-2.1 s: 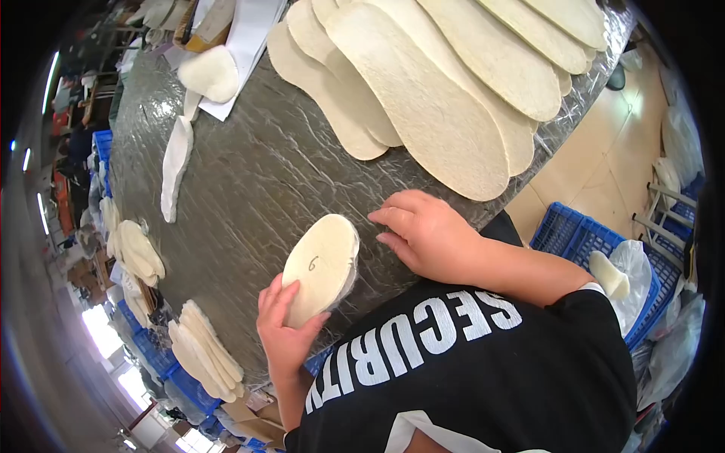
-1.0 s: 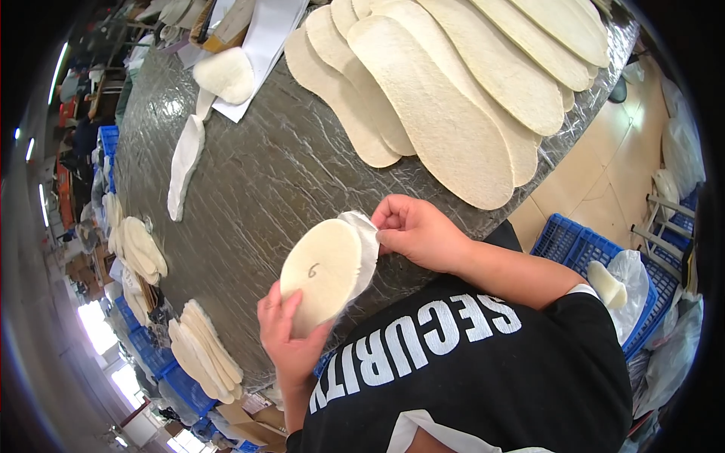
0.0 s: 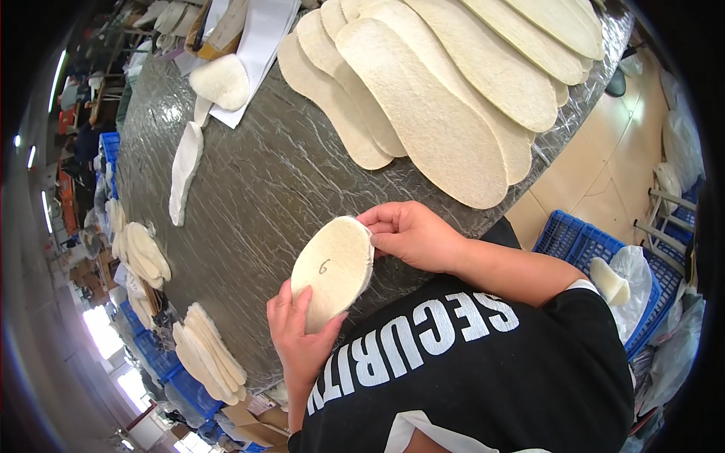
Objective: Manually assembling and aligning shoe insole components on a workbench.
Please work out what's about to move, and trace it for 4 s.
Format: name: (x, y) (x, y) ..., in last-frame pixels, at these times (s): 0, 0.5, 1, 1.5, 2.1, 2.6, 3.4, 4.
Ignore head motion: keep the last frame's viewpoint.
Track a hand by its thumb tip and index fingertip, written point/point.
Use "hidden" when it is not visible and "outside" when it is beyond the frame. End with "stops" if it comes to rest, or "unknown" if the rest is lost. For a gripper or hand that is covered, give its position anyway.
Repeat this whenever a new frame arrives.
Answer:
cream felt insole marked 6: (330, 272) (332, 270) (330, 271) (331, 270) (348, 281) (355, 267) (359, 268) (348, 266)
white fleece insole lining: (369, 266) (369, 270) hidden hidden (322, 257) (330, 239) (335, 245) (339, 317)
left hand: (339, 319)/(308, 291) (345, 320)/(313, 289) (345, 318)/(311, 289) (344, 313)/(310, 287) (312, 303)/(303, 298) (318, 276)/(313, 272) (332, 282)/(321, 276) (328, 255)/(323, 262)
right hand: (368, 242)/(349, 232) (372, 244)/(347, 230) (373, 271)/(334, 229) (365, 248)/(343, 236) (390, 252)/(365, 235) (418, 240)/(404, 213) (408, 254)/(391, 230) (404, 313)/(386, 305)

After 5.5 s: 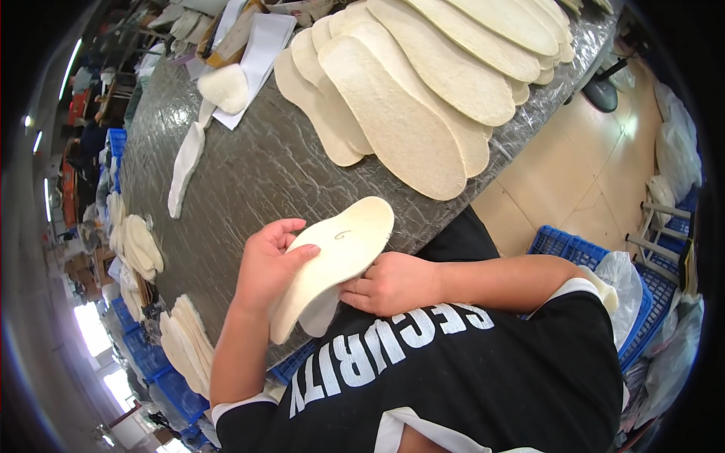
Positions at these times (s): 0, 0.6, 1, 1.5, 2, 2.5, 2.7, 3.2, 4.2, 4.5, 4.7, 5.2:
cream felt insole marked 6: (328, 258) (341, 261) (343, 266) (359, 281) (342, 277) (328, 301) (326, 305) (349, 304) (358, 277) (355, 278) (354, 278) (353, 269)
white fleece insole lining: (322, 310) (316, 236) (303, 258) (318, 271) (327, 247) (331, 259) (339, 240) (368, 252) (350, 240) (350, 246) (349, 249) (345, 236)
left hand: (315, 248)/(304, 225) (325, 277)/(306, 259) (332, 290)/(317, 279) (371, 323)/(373, 314) (339, 284)/(327, 269) (326, 265)/(321, 257) (346, 276)/(351, 265) (353, 274)/(368, 255) (343, 286)/(359, 258) (339, 296)/(357, 268) (335, 299)/(352, 278) (337, 291)/(329, 278)
right hand: (367, 303)/(348, 293) (375, 217)/(370, 202) (331, 245)/(340, 234) (340, 235)/(338, 229) (310, 230)/(321, 222) (358, 280)/(346, 279) (359, 280)/(346, 281) (384, 307)/(370, 304) (382, 239)/(376, 225) (387, 240)/(383, 230) (388, 240)/(382, 229) (384, 239)/(369, 219)

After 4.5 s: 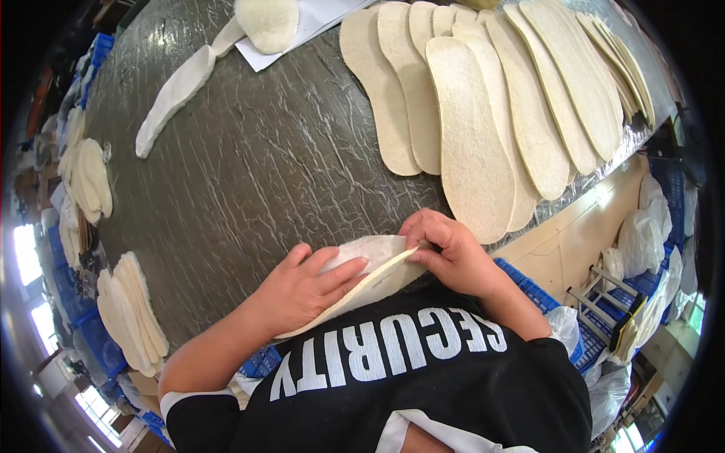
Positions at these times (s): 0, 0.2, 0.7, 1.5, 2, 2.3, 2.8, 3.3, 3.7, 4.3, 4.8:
cream felt insole marked 6: (365, 290) (363, 290) (366, 281) (354, 284) (354, 289) (357, 291) (357, 287) (359, 286) (351, 279) (329, 269) (313, 264)
white fleece insole lining: (362, 253) (359, 255) (364, 243) (357, 245) (354, 250) (352, 254) (348, 260) (352, 259) (338, 246) (294, 252) (272, 245)
left hand: (334, 301)/(359, 275) (326, 302)/(351, 284) (343, 301)/(333, 282) (345, 276)/(340, 270) (347, 269)/(325, 280) (351, 281)/(332, 288) (339, 292)/(318, 293) (332, 286)/(315, 291) (325, 273)/(306, 281) (279, 278)/(272, 280) (236, 241)/(258, 251)
right hand: (407, 259)/(409, 249) (407, 259)/(407, 247) (406, 258)/(396, 233) (400, 264)/(388, 228) (404, 268)/(387, 243) (401, 277)/(391, 257) (395, 273)/(402, 262) (403, 273)/(411, 263) (383, 249)/(392, 237) (347, 237)/(351, 219) (321, 284)/(290, 246)

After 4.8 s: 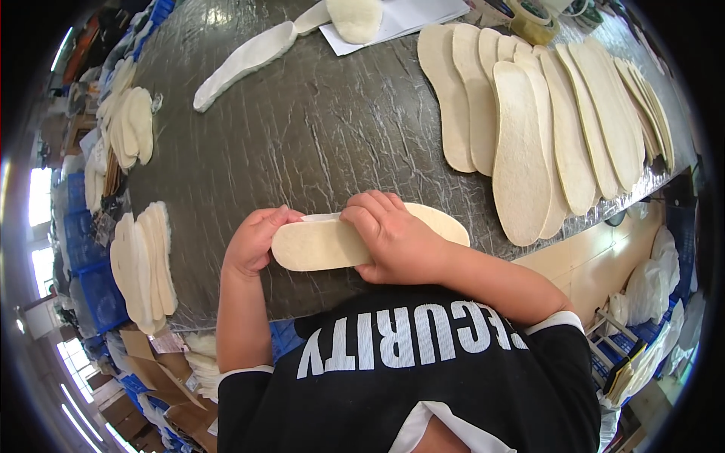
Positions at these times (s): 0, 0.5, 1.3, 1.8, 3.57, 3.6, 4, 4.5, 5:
cream felt insole marked 6: (357, 241) (385, 191) (368, 242) (381, 254) (380, 242) (380, 241) (370, 243) (371, 239) (374, 189)
white fleece insole lining: (321, 216) (348, 225) (397, 277) (402, 273) (383, 265) (384, 264) (376, 267) (376, 262) (351, 222)
left hand: (283, 207)/(302, 221) (276, 223)/(272, 216) (380, 277)/(382, 265) (386, 281)/(389, 273) (371, 254)/(360, 252) (372, 253)/(360, 252) (359, 260)/(348, 255) (365, 249)/(355, 250) (302, 222)/(310, 213)
right hand: (362, 262)/(343, 217) (381, 181)/(365, 151) (358, 222)/(367, 248) (375, 243)/(384, 252) (411, 261)/(407, 250) (409, 261)/(405, 249) (395, 258)/(391, 248) (390, 257)/(391, 244) (413, 230)/(412, 216)

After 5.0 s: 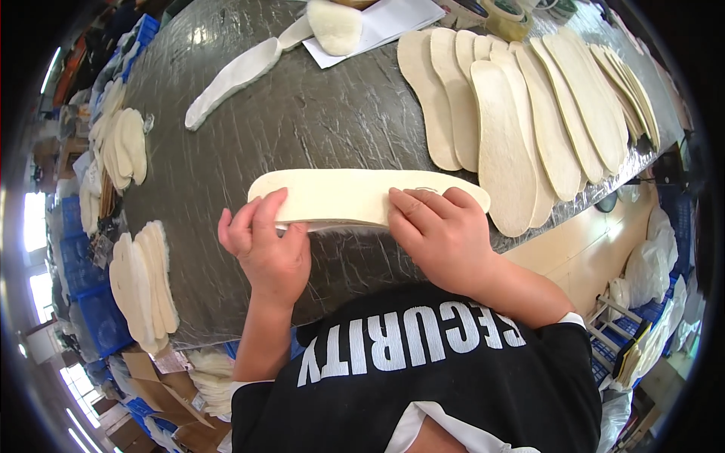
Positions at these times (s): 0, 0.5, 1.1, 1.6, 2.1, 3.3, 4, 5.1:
cream felt insole marked 6: (365, 195) (351, 219) (346, 221) (337, 225) (345, 231) (361, 224) (353, 243) (362, 247)
white fleece insole lining: (346, 228) (330, 232) (315, 236) (303, 233) (304, 240) (310, 230) (307, 224) (303, 232)
left hand: (298, 233)/(305, 223) (320, 240)/(320, 228) (285, 235)/(286, 227) (300, 226)/(301, 225) (304, 228)/(311, 230) (319, 221)/(324, 225) (317, 220)/(321, 224) (308, 228)/(313, 227)
right hand: (405, 232)/(404, 218) (333, 239)/(309, 192) (347, 244)/(327, 183) (333, 256)/(312, 195) (356, 259)/(327, 204) (360, 252)/(337, 196) (333, 229)/(320, 210) (330, 223)/(335, 215)

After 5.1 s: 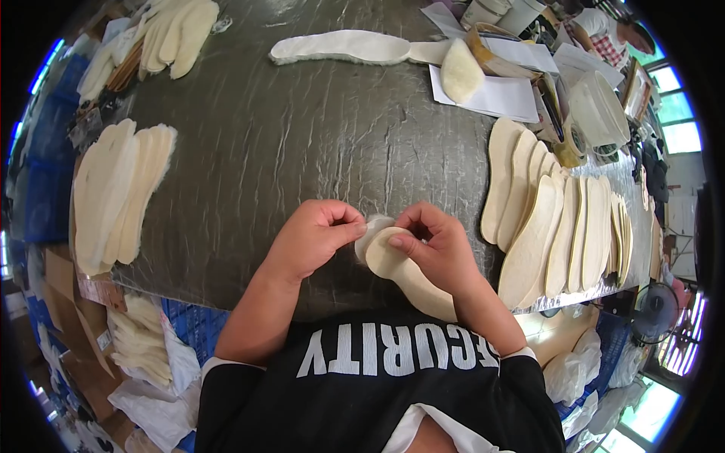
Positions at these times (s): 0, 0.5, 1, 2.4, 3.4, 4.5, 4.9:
white fleece insole lining: (368, 234) (373, 233) (376, 232) (382, 232) (390, 230) (362, 266) (369, 258)
left hand: (359, 231)/(363, 232) (371, 230)/(373, 234) (373, 231)/(376, 239) (366, 232)/(366, 239) (376, 251)/(375, 248) (353, 256)/(344, 264) (352, 254)/(344, 259)
right hand: (390, 238)/(396, 233) (390, 239)/(396, 231) (391, 239)/(397, 231) (395, 248)/(404, 243) (396, 240)/(405, 235) (369, 284)/(378, 273) (368, 275)/(378, 267)

